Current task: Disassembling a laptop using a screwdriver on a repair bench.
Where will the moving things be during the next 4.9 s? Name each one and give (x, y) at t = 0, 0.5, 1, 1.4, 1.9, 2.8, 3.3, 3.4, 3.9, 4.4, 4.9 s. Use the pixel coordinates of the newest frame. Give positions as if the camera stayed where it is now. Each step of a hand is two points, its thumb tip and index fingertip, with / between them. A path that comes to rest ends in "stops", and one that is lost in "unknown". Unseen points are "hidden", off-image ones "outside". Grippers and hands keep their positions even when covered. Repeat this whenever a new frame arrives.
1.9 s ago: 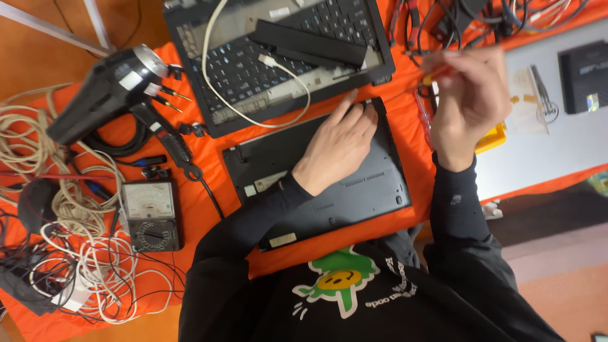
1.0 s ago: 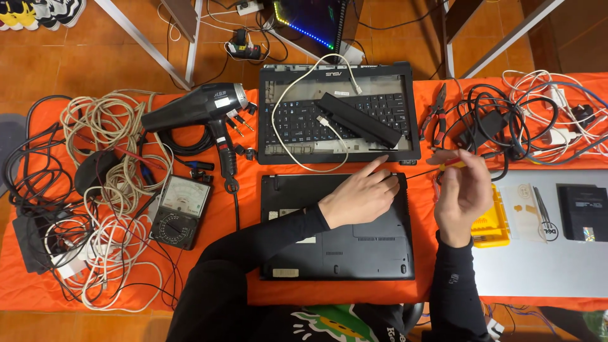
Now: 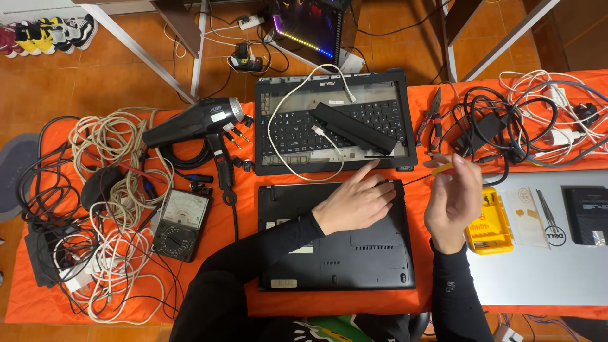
left hand: (388, 208)/(388, 198) (387, 210)/(389, 199) (387, 211)/(387, 201) (386, 212)/(386, 201) (384, 217)/(387, 198) stops
right hand: (439, 174)/(454, 156) (429, 174)/(448, 162) (425, 177)/(443, 167) (433, 176)/(451, 160) (425, 176)/(448, 164) (441, 178)/(458, 164) (439, 178)/(456, 161) (439, 178)/(455, 161) (422, 179)/(443, 167) (442, 180)/(457, 163) (433, 178)/(452, 164)

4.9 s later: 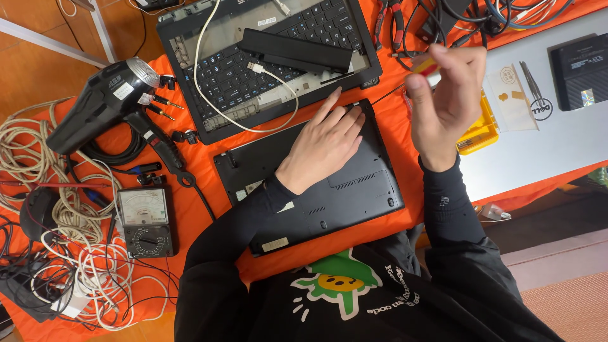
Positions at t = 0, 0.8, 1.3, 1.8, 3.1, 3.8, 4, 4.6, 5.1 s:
right hand: (411, 75)/(435, 49) (434, 69)/(457, 36) (428, 71)/(448, 44) (426, 69)/(445, 43) (427, 72)/(433, 54) (430, 74)/(444, 50) (414, 74)/(432, 64) (428, 77)/(446, 40) (426, 69)/(443, 37)

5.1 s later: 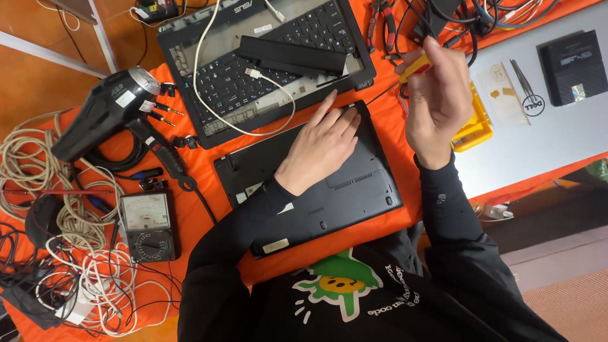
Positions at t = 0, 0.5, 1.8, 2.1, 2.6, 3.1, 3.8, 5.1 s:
yellow and red screwdriver: (404, 78) (407, 76) (574, 108) (547, 109) (341, 122) (327, 133) (304, 148) (294, 143)
left hand: (354, 140)/(356, 115) (353, 139)/(355, 114) (357, 141)/(359, 115) (310, 138)/(308, 108) (303, 177)/(297, 148) (304, 176)/(299, 152) (317, 178)/(297, 155) (299, 184)/(298, 158)
right hand: (413, 72)/(427, 41) (419, 70)/(436, 38) (606, 112)/outside (581, 113)/(560, 113) (353, 114)/(364, 91) (335, 133)/(346, 112) (306, 141)/(312, 139) (293, 135)/(291, 135)

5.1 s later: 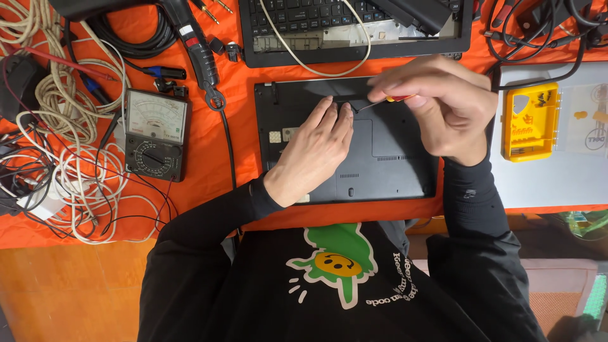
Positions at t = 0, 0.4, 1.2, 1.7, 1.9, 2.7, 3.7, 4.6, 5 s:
right hand: (399, 89)/(390, 87) (397, 102)/(392, 89) (381, 113)/(390, 93) (406, 91)/(397, 76) (390, 100)/(396, 93) (409, 89)/(404, 68) (407, 89)/(399, 69) (385, 112)/(393, 95) (397, 93)/(399, 81)

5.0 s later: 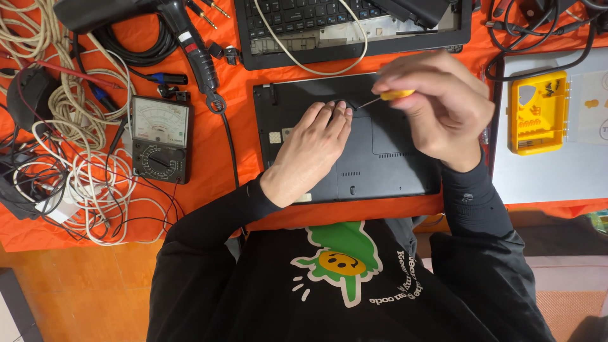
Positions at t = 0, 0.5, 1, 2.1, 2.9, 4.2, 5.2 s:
yellow and red screwdriver: (386, 96) (389, 99) (385, 100) (388, 95) (405, 95) (395, 104) (382, 102)
left hand: (331, 136)/(343, 105) (333, 135)/(344, 108) (332, 136)/(343, 110) (333, 133)/(343, 109) (336, 131)/(349, 104) (354, 100)/(345, 103) (354, 98)/(342, 100)
right hand: (388, 92)/(390, 80) (395, 97)/(391, 77) (381, 103)/(388, 90) (399, 100)/(390, 74) (399, 95)/(405, 86) (400, 112)/(379, 96) (389, 123)/(373, 100)

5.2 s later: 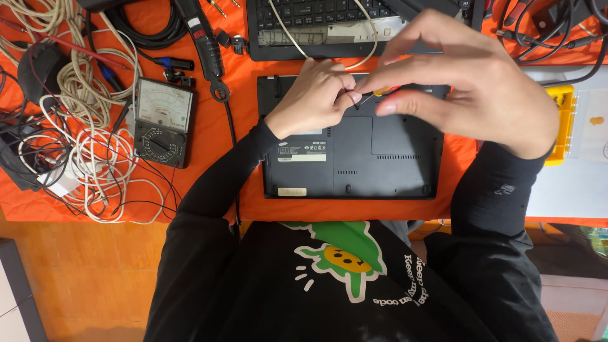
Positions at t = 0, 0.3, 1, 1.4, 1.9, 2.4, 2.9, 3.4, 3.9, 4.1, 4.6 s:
yellow and red screwdriver: (379, 92) (383, 94) (381, 93) (408, 61) (383, 99) (377, 108) (370, 121) (377, 124) (382, 132) (388, 124) (391, 119)
left hand: (357, 98)/(345, 99) (352, 94)/(343, 99) (355, 89)/(354, 86) (355, 88)/(351, 76) (364, 83)/(362, 70) (361, 79)/(347, 76) (351, 79)/(348, 73) (352, 77)/(346, 71) (356, 80)/(349, 73) (358, 78)/(354, 70) (369, 82)/(369, 73)
right hand: (385, 114)/(370, 89) (390, 99)/(368, 86) (381, 111)/(374, 93) (385, 85)/(357, 86) (371, 119)/(345, 88) (373, 121)/(348, 114) (374, 129)/(350, 120) (375, 135)/(348, 125) (386, 143)/(358, 136) (392, 136)/(359, 118) (393, 129)/(377, 108)

